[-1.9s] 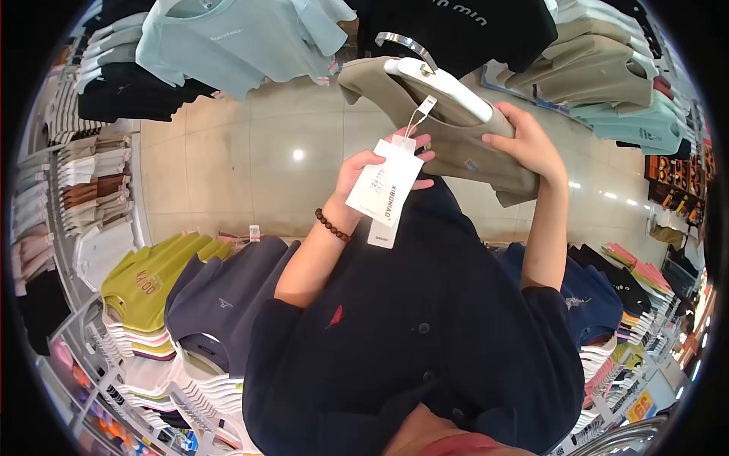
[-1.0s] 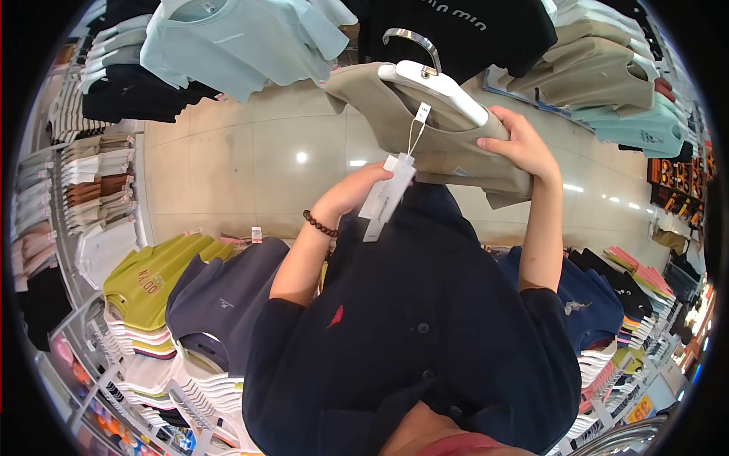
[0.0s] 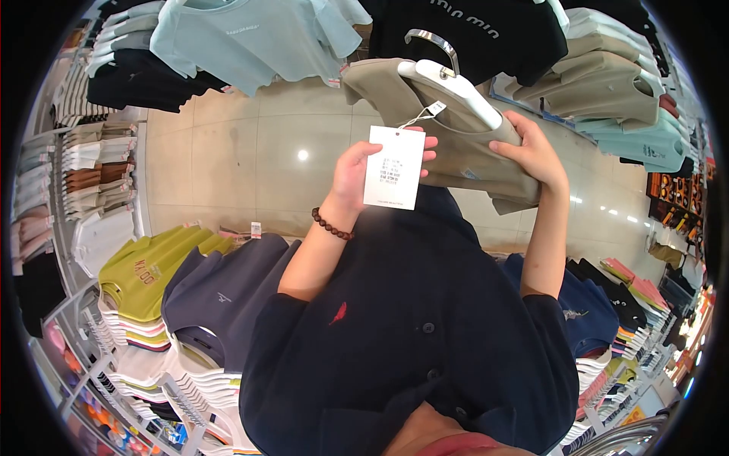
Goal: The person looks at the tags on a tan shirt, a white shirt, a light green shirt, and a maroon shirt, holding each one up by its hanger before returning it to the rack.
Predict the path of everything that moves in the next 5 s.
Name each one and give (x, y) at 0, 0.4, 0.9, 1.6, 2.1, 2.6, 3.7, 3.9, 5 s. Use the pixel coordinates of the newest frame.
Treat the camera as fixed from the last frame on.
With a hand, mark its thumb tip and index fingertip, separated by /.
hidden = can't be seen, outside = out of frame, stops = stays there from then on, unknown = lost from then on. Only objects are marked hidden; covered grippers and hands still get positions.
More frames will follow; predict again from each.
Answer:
khaki T-shirt with square chest patch on white hanger: (453, 150) (455, 148) (448, 150) (437, 133) (449, 160) (455, 175) (442, 186) (442, 186) (460, 190)
left hand: (377, 141)/(420, 130) (372, 137)/(407, 119) (416, 130)/(402, 94) (427, 140)/(441, 134) (415, 113)/(425, 100) (444, 147)/(463, 141) (430, 152)/(421, 151) (419, 149)/(418, 144) (432, 183)/(437, 154)
right hand: (491, 145)/(490, 128) (497, 145)/(496, 126) (490, 152)/(484, 127) (506, 131)/(487, 101) (497, 160)/(474, 126) (496, 173)/(474, 130) (479, 183)/(456, 149) (479, 185)/(456, 151) (492, 198)/(489, 176)

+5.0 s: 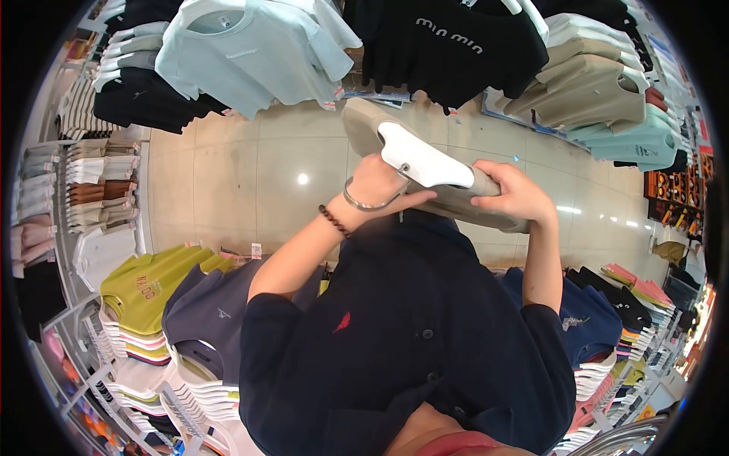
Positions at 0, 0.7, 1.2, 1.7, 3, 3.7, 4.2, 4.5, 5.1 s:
khaki T-shirt with square chest patch on white hanger: (444, 199) (439, 159) (418, 130) (451, 141) (395, 165) (405, 196) (428, 181) (451, 162) (507, 124)
left hand: (418, 194)/(421, 166) (413, 160)/(398, 147) (459, 193)/(467, 162) (383, 99)/(381, 92) (375, 199)/(385, 153) (382, 203)/(389, 215) (405, 176)/(402, 182) (419, 148)/(415, 155) (491, 106)/(486, 111)
right hand: (475, 204)/(472, 184) (493, 152)/(500, 139) (485, 158)/(480, 137) (522, 132)/(509, 112) (465, 139)/(462, 123) (439, 204)/(439, 216) (462, 178)/(462, 187) (485, 168)/(483, 177) (529, 152)/(530, 136)

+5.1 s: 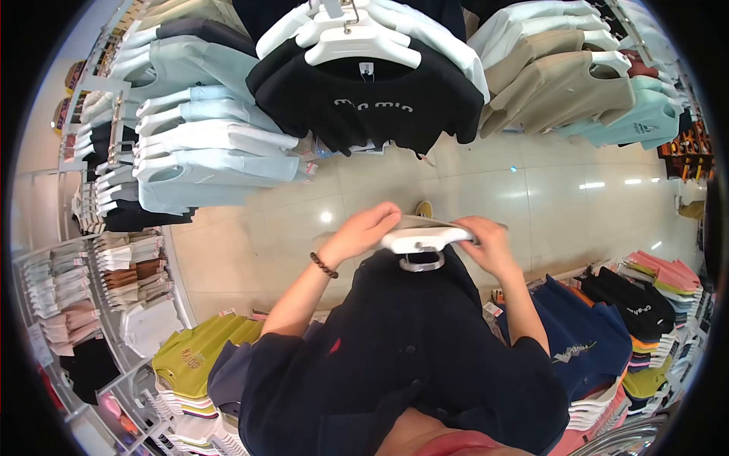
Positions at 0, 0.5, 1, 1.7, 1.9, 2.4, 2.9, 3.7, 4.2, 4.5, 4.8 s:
khaki T-shirt with square chest patch on white hanger: (424, 225) (542, 190) (536, 83) (519, 30) (545, 28) outside (511, 1) outside outside outside outside
navy T-shirts on white hangers: (273, 14) (273, 14) (273, 14) (273, 14) (273, 14) outside outside outside outside outside (331, 0)
left hand: (397, 219)/(398, 218) (407, 203)/(407, 189) (345, 224)/(349, 225) (311, 173)/(314, 176) (287, 175)/(289, 184) outside outside outside outside outside outside
right hand: (458, 243)/(458, 225) (608, 208)/(614, 186) (576, 40)/(572, 14) outside unknown

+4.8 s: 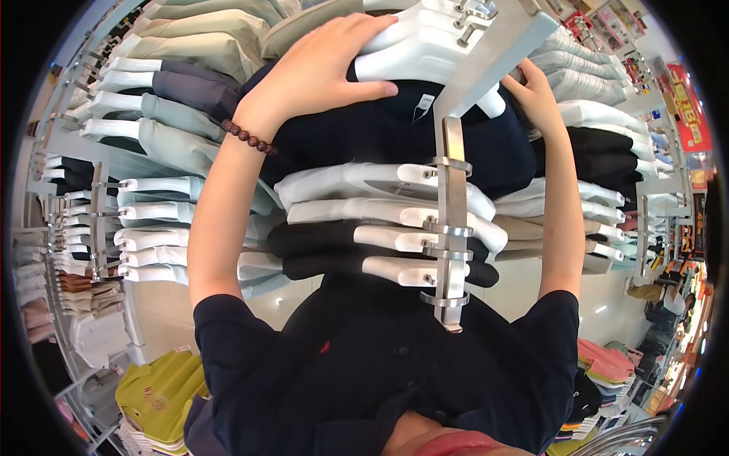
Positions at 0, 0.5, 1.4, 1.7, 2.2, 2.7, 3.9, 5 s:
tan T-shirt with small center logo on white hanger: (524, 251) (524, 251) (524, 251) (524, 251) (524, 251) (524, 251) (524, 251) (559, 265)
navy T-shirts on white hangers: (393, 135) (461, 144) stops
left hand: (380, 80)/(397, 19) (267, 283)/(298, 247) (581, 449)/(598, 439) (615, 414)/(599, 430) (554, 283)/(551, 285) (589, 278)/(595, 268) (584, 297)/(583, 293) (587, 296)/(594, 304)
right hand: (496, 74)/(492, 50) (541, 259)/(540, 251) (499, 335)/(498, 330) (504, 341)/(502, 336) (598, 252)/(594, 247) (602, 271)/(601, 269) (594, 295)/(591, 289) (613, 281)/(618, 273)

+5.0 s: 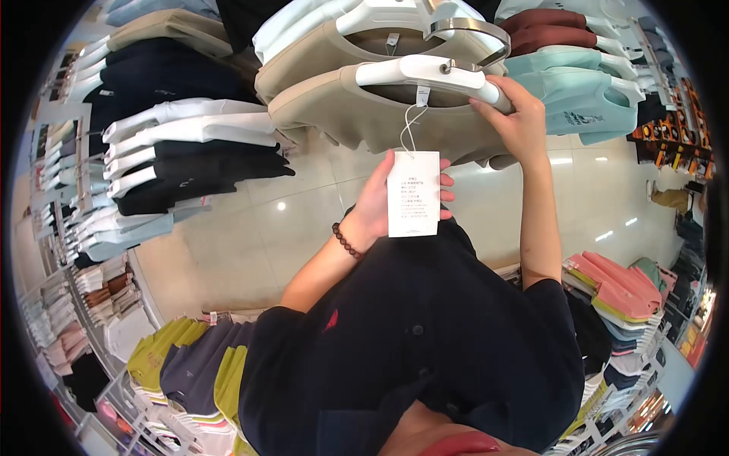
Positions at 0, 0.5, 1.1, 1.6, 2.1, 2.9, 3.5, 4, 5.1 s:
tan T-shirt with small center logo on white hanger: (393, 120) (419, 151) (439, 179) (447, 196) (447, 216) (449, 229) (441, 188) (452, 237) (438, 170)
left hand: (382, 144)/(447, 162) (443, 201)/(504, 207) (446, 253)/(494, 246) (465, 269)/(470, 256) (495, 253)/(496, 256) (469, 285)/(472, 281) (483, 271)/(471, 245) (420, 246)/(408, 226) (387, 214)/(352, 199)
right hand: (475, 100)/(483, 81) (521, 147)/(520, 120) (539, 165)/(532, 136) (546, 204)/(545, 173) (528, 223)/(526, 199) (524, 235)/(521, 215) (465, 263)/(470, 229) (505, 265)/(492, 240) (528, 240)/(513, 215)

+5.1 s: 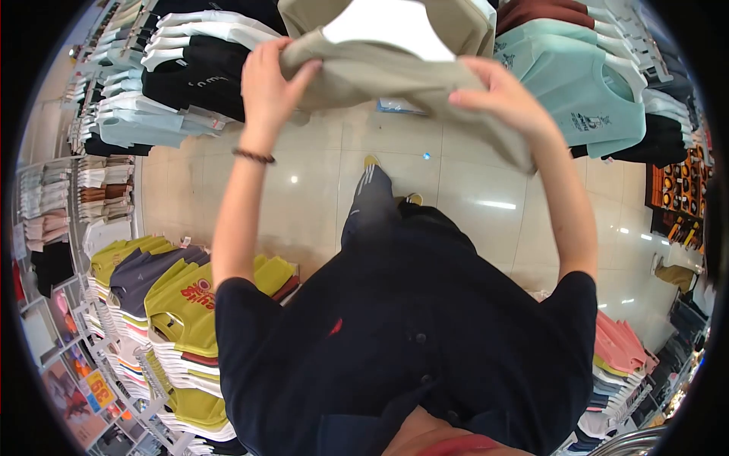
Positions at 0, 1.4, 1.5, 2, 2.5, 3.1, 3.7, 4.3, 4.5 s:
tan T-shirt with small center logo on white hanger: (399, 82) (418, 188) (419, 182) (423, 152) (424, 142) (407, 121) (383, 44) stops
left hand: (317, 62)/(290, 41) (392, 182)/(389, 186) (390, 170)/(389, 175) (381, 126)/(387, 133) (380, 137)/(386, 124) (348, 57)/(340, 49) (324, 4)/outside (299, 72)/(303, 67) (310, 74)/(314, 70)
right hand: (451, 98)/(439, 81) (461, 179)/(461, 189) (464, 168)/(462, 177) (476, 142)/(473, 151) (470, 126)/(467, 134) (449, 54)/(453, 42) outside outside outside

